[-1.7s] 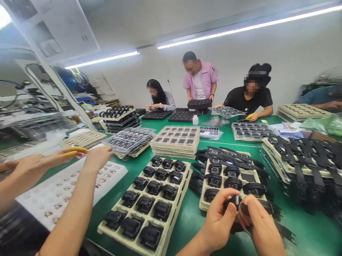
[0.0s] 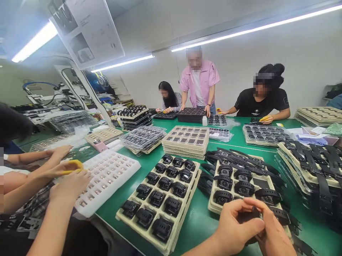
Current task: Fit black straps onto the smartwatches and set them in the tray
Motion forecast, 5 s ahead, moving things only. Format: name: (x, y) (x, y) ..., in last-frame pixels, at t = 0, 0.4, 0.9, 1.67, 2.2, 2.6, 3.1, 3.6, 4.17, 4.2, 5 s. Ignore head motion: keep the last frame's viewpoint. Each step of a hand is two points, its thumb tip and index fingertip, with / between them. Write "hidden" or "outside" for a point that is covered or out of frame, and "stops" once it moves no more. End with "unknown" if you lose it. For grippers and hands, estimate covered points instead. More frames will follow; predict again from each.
black smartwatch with strap: (251, 216) (254, 242) (265, 242) (268, 240) (259, 230) (258, 229) (259, 228) (257, 213) (262, 211) (262, 211) (248, 212)
left hand: (270, 227)/(265, 216) (265, 216)/(272, 234) (269, 223)/(277, 241) (272, 226)/(278, 241) (260, 212)/(268, 228) (257, 211)/(267, 224) (260, 211)/(268, 228) (259, 218)/(262, 209) (257, 218)/(268, 216) (256, 217)/(267, 217) (233, 197)/(245, 196)
right hand: (266, 207)/(250, 200) (268, 197)/(263, 205) (282, 191)/(276, 200) (285, 191)/(278, 199) (282, 193)/(269, 189) (278, 192)/(266, 191) (263, 200)/(266, 220) (261, 202)/(256, 207) (268, 202)/(254, 203) (268, 202)/(253, 203) (241, 217)/(238, 203)

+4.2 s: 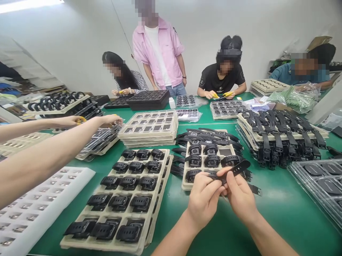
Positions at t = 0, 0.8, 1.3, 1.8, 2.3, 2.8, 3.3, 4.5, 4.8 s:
black smartwatch with strap: (223, 181) (212, 186) (218, 182) (225, 185) (226, 185) (223, 184) stops
left hand: (219, 188)/(227, 185) (196, 179)/(209, 172) (217, 182)/(217, 174) (219, 187)/(220, 179) (221, 189)/(221, 182) (220, 186)/(216, 173) (220, 188)/(219, 178) stops
right hand: (227, 172)/(216, 176) (207, 193)/(204, 180) (220, 179)/(218, 175) (235, 175)/(235, 156) (237, 178)/(229, 183) (232, 176)/(228, 179) (226, 180)/(222, 184) (234, 176)/(227, 181) (231, 177)/(224, 181)

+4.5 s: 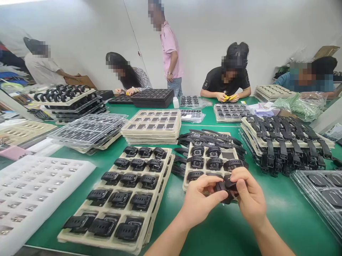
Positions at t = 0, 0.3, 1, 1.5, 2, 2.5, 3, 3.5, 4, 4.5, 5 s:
black smartwatch with strap: (228, 189) (226, 189) (227, 188) (224, 186) (224, 186) (220, 187) (228, 191) (232, 193) (237, 146) (227, 150) (229, 153)
left hand: (226, 194)/(224, 184) (224, 193)/(224, 182) (224, 191)/(218, 176) (223, 186)/(218, 179) (222, 186)/(221, 177) (222, 187)/(222, 177) (214, 189)/(226, 184) (215, 195)/(223, 190) (216, 190)/(224, 189) (219, 198)/(224, 200) (223, 202)/(226, 204)
right hand: (238, 180)/(231, 185) (236, 182)/(228, 185) (234, 180)/(224, 176) (232, 181)/(226, 182) (227, 181)/(222, 174) (223, 183)/(215, 178) (216, 188)/(216, 185) (221, 186)/(220, 187) (229, 149)/(230, 146) (223, 154)/(222, 152) (214, 140)/(214, 143)

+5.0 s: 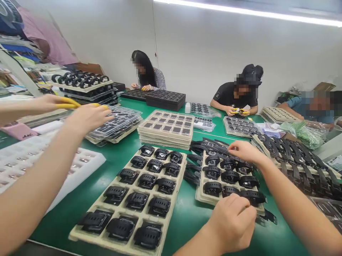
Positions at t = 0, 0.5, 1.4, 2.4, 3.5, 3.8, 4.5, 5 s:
black smartwatch with strap: hidden hidden (210, 196) (227, 186) (242, 189) (242, 190) (240, 191) (237, 196)
left hand: (251, 216)/(253, 219) (247, 208)/(252, 212) (210, 181)/(210, 186) (244, 183)/(230, 177) (229, 171)/(248, 172) (229, 172)/(249, 173) (252, 184)/(247, 176) (244, 183)/(242, 185)
right hand: (231, 152)/(229, 154) (226, 145)/(223, 145) (234, 191)/(227, 179) (247, 184)/(242, 185) (249, 190)/(243, 192) (248, 189)/(243, 192) (251, 184)/(252, 180) (268, 203)/(248, 201)

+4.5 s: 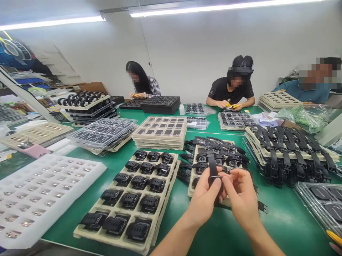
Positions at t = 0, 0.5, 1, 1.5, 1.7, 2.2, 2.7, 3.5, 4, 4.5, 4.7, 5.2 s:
black smartwatch with strap: (215, 185) (210, 190) (234, 197) (227, 194) (227, 192) (228, 189) (224, 186) (227, 189) (225, 189) (223, 216) (227, 211) (231, 212)
left hand: (221, 177)/(222, 170) (211, 177)/(213, 179) (235, 203)/(237, 207) (229, 196)/(227, 184) (235, 197)/(237, 186) (230, 192)/(233, 182) (219, 178)/(226, 175) (230, 189)/(233, 180) (229, 189)/(229, 181) (229, 185)/(228, 199) (233, 190)/(238, 202) (235, 196)/(242, 209)
right hand: (227, 177)/(231, 173) (241, 194)/(227, 194) (256, 183)/(229, 188) (231, 179)/(236, 196) (232, 179)/(234, 195) (236, 176)/(236, 193) (232, 179)/(221, 185) (235, 179)/(229, 178) (233, 179)/(225, 176) (231, 178)/(233, 188) (238, 168)/(236, 176) (242, 165)/(239, 171)

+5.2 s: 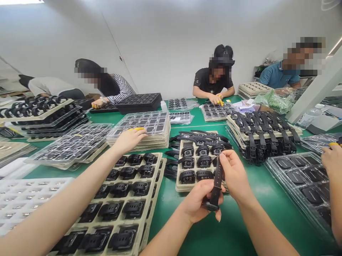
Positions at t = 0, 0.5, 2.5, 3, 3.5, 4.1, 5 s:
black smartwatch with strap: (213, 199) (208, 178) hidden hidden (215, 180) (211, 183) (206, 181)
left hand: (216, 184)/(223, 194) (212, 179)/(214, 170) unknown
right hand: (220, 153)/(220, 159) (211, 170)/(207, 168) unknown

